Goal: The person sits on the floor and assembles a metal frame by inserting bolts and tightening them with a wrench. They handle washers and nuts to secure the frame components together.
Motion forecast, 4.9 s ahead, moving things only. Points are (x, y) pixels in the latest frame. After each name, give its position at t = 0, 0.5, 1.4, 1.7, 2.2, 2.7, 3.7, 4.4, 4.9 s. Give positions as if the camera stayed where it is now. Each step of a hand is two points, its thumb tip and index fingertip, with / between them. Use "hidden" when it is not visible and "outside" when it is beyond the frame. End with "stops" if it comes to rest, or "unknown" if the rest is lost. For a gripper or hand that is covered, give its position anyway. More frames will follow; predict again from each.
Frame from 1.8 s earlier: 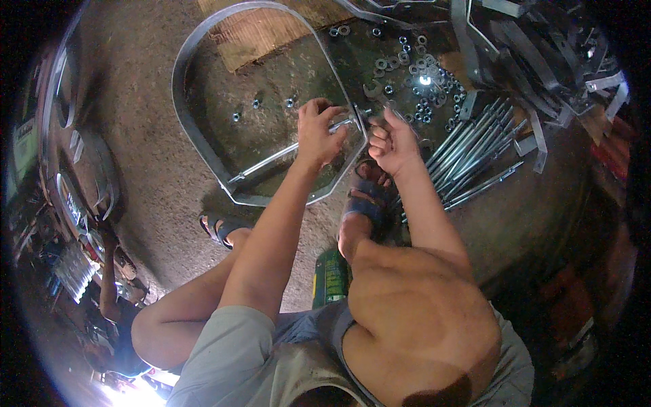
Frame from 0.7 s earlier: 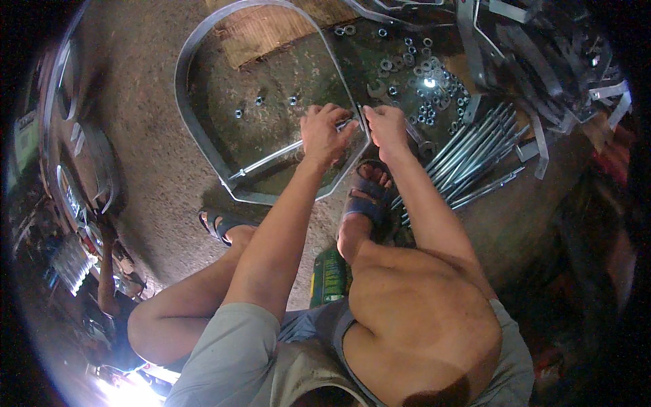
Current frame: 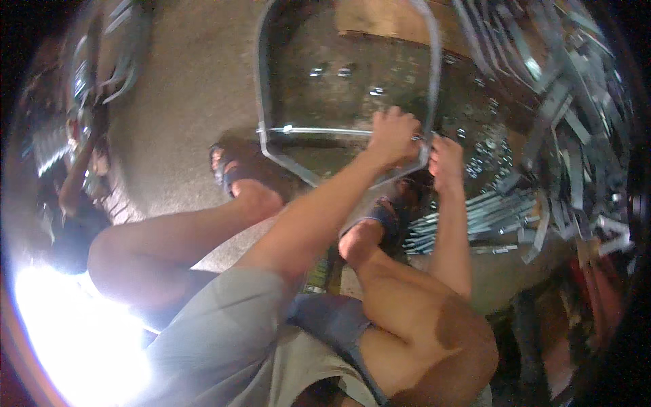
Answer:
silver hex nut: (315, 72) (315, 72) (315, 72) (315, 72) (315, 72) (296, 64) (191, 34) (229, 38) (200, 96)
left hand: (415, 145)/(414, 131) (373, 145)/(359, 121) (286, 127)/(270, 120) (375, 151)/(377, 131) (384, 140)/(388, 132) (327, 73)/(320, 65) (73, 169)/(105, 144) (97, 172)/(103, 148) (108, 189)/(111, 176)
right hand: (435, 134)/(434, 144) (470, 131)/(468, 136) (493, 133)/(504, 69) (524, 152)/(536, 87) (623, 185)/(621, 116) (612, 156)/(603, 85) (70, 220)/(65, 178) (68, 235)/(42, 189) (118, 195)/(101, 162)

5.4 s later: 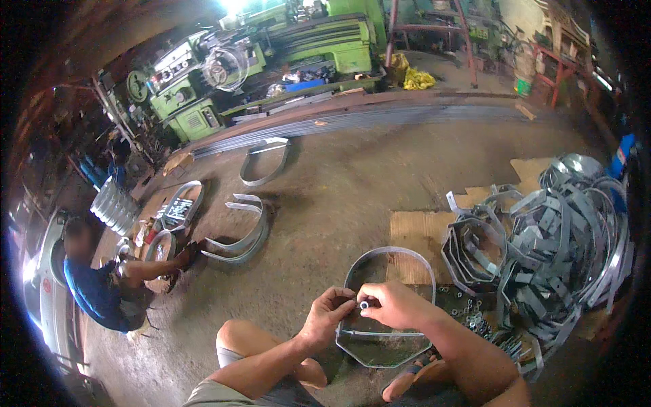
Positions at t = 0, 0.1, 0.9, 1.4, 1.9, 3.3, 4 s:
silver hex nut: (364, 305) (367, 304) (373, 302) (388, 282) (408, 289) (394, 303) (400, 303)
left hand: (353, 301)/(354, 296) (352, 299)/(352, 293) (360, 304)/(363, 293) (323, 298)/(323, 286) (339, 333)/(337, 328) (337, 326)/(332, 321) (389, 307)/(394, 306)
right hand: (364, 310)/(364, 300) (365, 311)/(363, 300) (370, 312)/(366, 299) (382, 293)/(378, 287) (396, 304)/(392, 299) (388, 311)/(383, 305) (395, 313)/(391, 304)

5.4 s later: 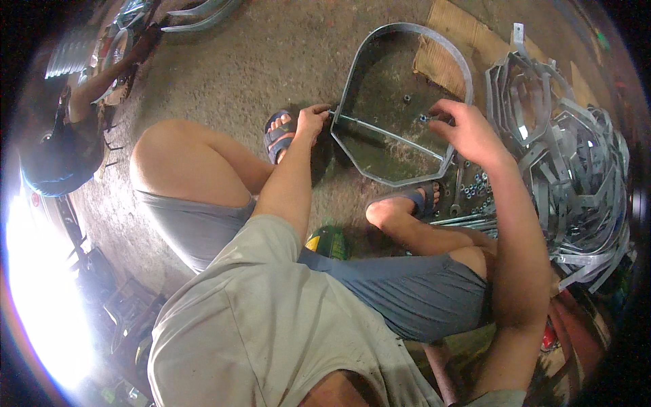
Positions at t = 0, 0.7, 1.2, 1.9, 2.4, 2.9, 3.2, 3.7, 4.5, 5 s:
silver hex nut: (331, 111) (328, 111) (330, 112) (327, 113) (328, 113) (321, 115) (316, 118) (321, 117) (330, 113) (331, 114)
left hand: (328, 112)/(329, 106) (326, 111)/(329, 106) (329, 111)/(329, 108) (326, 107)/(330, 107) (327, 111)/(325, 105) (327, 115)/(319, 116) (323, 120)/(316, 117) (326, 118)/(318, 118) (329, 110)/(323, 112) (329, 115)/(333, 112)
right hand: (434, 126)/(437, 115) (433, 127)/(435, 116) (436, 128)/(438, 116) (434, 128)/(435, 117) (437, 128)/(438, 118) (437, 129)/(437, 119) (435, 130)/(437, 120) (435, 132)/(437, 121) (435, 134)/(437, 122) (435, 137)/(441, 129)

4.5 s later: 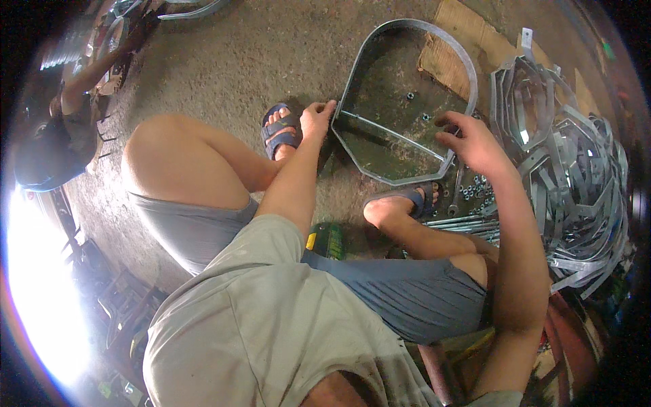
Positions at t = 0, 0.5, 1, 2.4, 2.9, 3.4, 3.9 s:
right hand: (442, 138)/(443, 125) (440, 140)/(445, 131) (429, 139)/(437, 132) (426, 139)/(434, 130) (422, 135)/(428, 126) (429, 140)/(436, 135) (363, 123)/(376, 113)

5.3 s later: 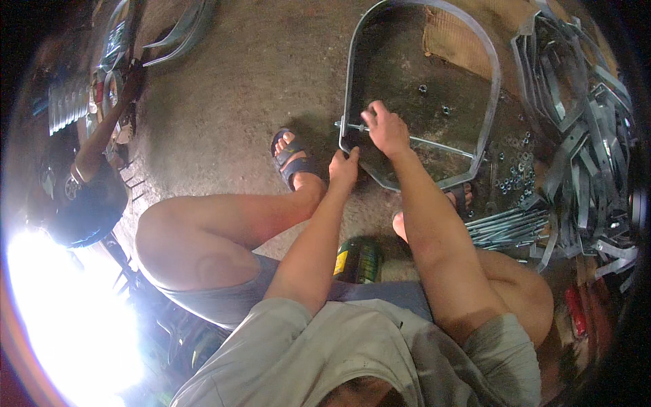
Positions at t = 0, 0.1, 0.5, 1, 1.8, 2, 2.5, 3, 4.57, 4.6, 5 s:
open-end steel wrench: (494, 182) (494, 182) (494, 182) (494, 182) hidden hidden hidden hidden (478, 165) (477, 167) (478, 175)
silver hex nut: (361, 127) (363, 127) (353, 117) (351, 116) (352, 113) (350, 116) (350, 114) (355, 115) hidden hidden hidden
left hand: (356, 152)/(344, 153) (358, 149)/(352, 153) (350, 137)/(350, 142) (344, 137)/(338, 142) (351, 137)/(343, 142) (351, 138)/(342, 143) (353, 136)/(343, 141) (355, 141)/(345, 141) (378, 186)/(372, 165) (378, 185)/(372, 166) (380, 185)/(376, 159)
right hand: (360, 122)/(372, 111) (361, 128)/(371, 114) (356, 114)/(366, 105) (355, 108)/(366, 99) (353, 110)/(366, 95) (350, 117)/(359, 100) (351, 118)/(364, 98) (361, 108)/(371, 97) (477, 195)/(488, 190) (477, 195)/(488, 190) (479, 196)/(489, 196)

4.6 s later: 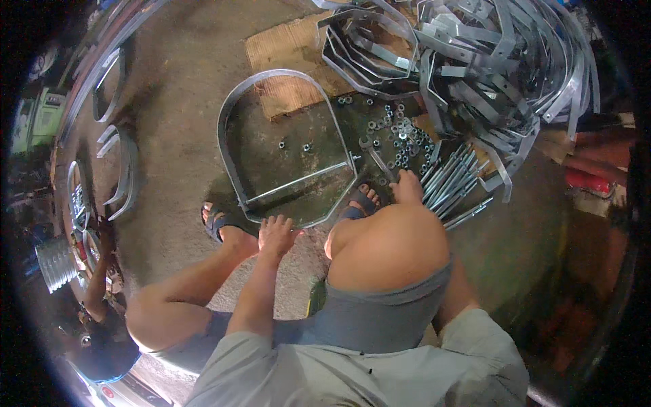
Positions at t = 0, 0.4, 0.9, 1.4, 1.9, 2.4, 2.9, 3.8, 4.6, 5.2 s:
open-end steel wrench: (382, 166) (383, 167) (377, 153) (363, 103) (374, 122) (331, 123) (330, 169) (333, 125) stops
left hand: (302, 233)/(290, 222) (302, 232)/(288, 215) (273, 196)/(258, 176) (273, 196)/(258, 189) (282, 194)/(268, 195) (281, 197)/(272, 198) (284, 197)/(274, 198) (330, 180)/(322, 172) stops
right hand: (393, 185)/(400, 175) (396, 185)/(405, 178) (394, 182)/(398, 176) (386, 105)/(394, 100) (414, 112)/(410, 114) (351, 111)/(354, 119) (365, 185)/(365, 182) (347, 121)/(354, 135) (335, 111)/(344, 125) (339, 110)/(352, 128)

